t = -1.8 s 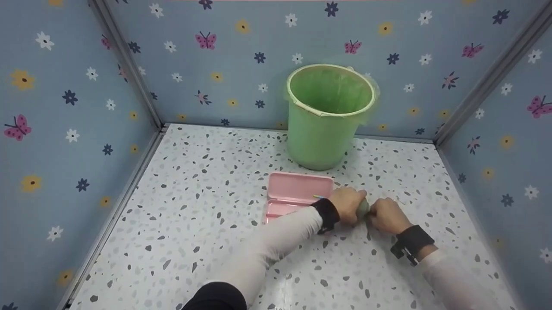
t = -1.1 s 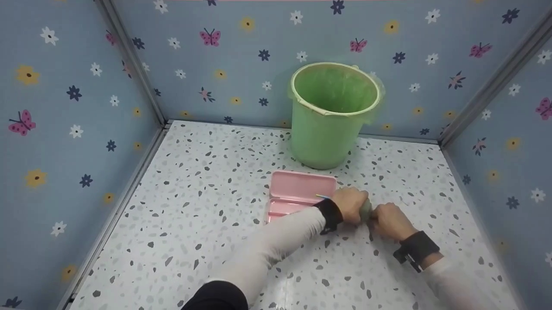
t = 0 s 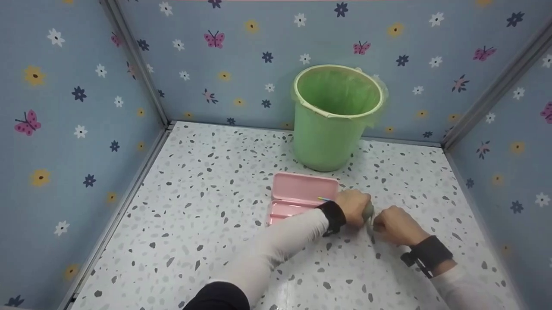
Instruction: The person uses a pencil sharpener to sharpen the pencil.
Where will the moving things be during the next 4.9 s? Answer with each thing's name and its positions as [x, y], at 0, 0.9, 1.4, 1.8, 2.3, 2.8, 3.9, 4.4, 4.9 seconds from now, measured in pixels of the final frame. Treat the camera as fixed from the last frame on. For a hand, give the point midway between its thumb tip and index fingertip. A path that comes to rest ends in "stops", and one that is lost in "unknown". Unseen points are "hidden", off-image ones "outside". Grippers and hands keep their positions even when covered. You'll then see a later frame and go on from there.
right hand: [372, 227] [378, 217] [375, 212] [373, 208] [375, 206] [374, 201] [368, 213] [367, 220] [371, 227]

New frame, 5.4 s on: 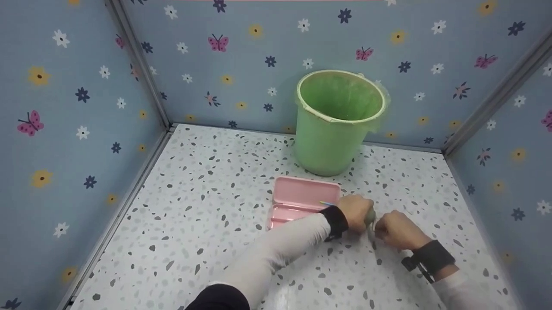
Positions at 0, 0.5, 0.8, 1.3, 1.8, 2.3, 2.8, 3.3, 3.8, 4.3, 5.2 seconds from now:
right hand: [374, 233] [380, 223] [377, 217] [378, 211] [379, 208] [375, 204] [372, 208] [370, 211] [371, 213] [372, 216] [367, 225]

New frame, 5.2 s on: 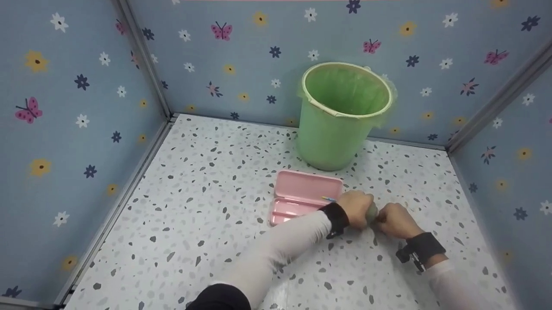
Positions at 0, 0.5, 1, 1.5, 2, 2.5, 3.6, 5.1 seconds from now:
right hand: [368, 221] [371, 225] [373, 227] [375, 219] [379, 215] [380, 210] [376, 202] [374, 219]

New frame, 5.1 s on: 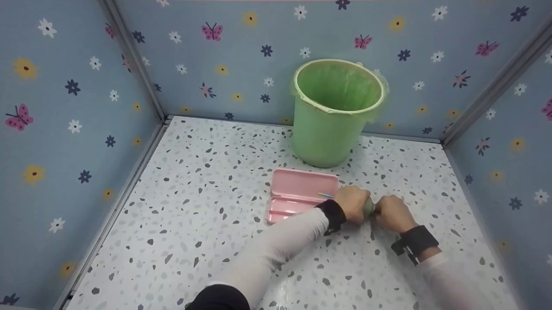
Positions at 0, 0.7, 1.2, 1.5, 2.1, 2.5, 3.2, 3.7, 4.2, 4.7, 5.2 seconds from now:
right hand: [370, 214] [369, 221] [374, 222] [372, 220] [377, 213] [379, 209] [375, 197] [373, 194] [368, 203] [371, 209] [369, 215]

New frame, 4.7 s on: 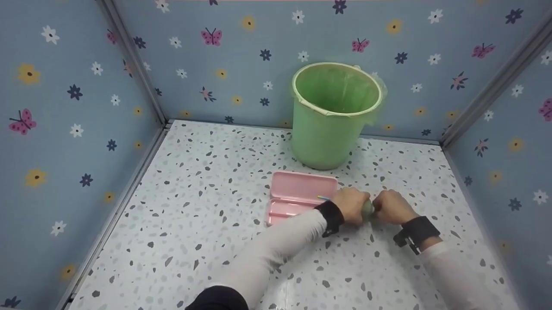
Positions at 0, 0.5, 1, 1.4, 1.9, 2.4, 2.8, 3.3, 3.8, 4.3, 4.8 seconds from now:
right hand: [370, 211] [368, 217] [370, 223] [368, 224] [371, 219] [371, 215] [370, 208] [373, 202] [374, 202] [373, 198] [370, 202]

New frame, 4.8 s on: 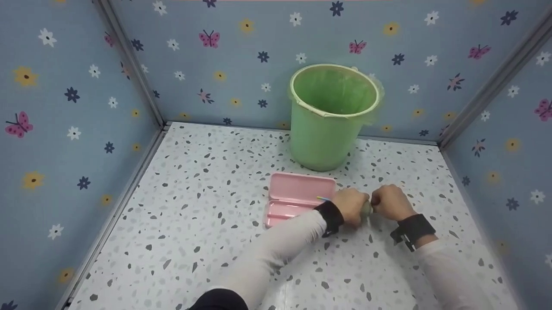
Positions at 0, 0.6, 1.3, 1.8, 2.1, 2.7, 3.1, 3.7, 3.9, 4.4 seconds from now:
right hand: [368, 203] [366, 212] [361, 216] [363, 224] [363, 225] [371, 217] [371, 212] [372, 200] [371, 198] [367, 202]

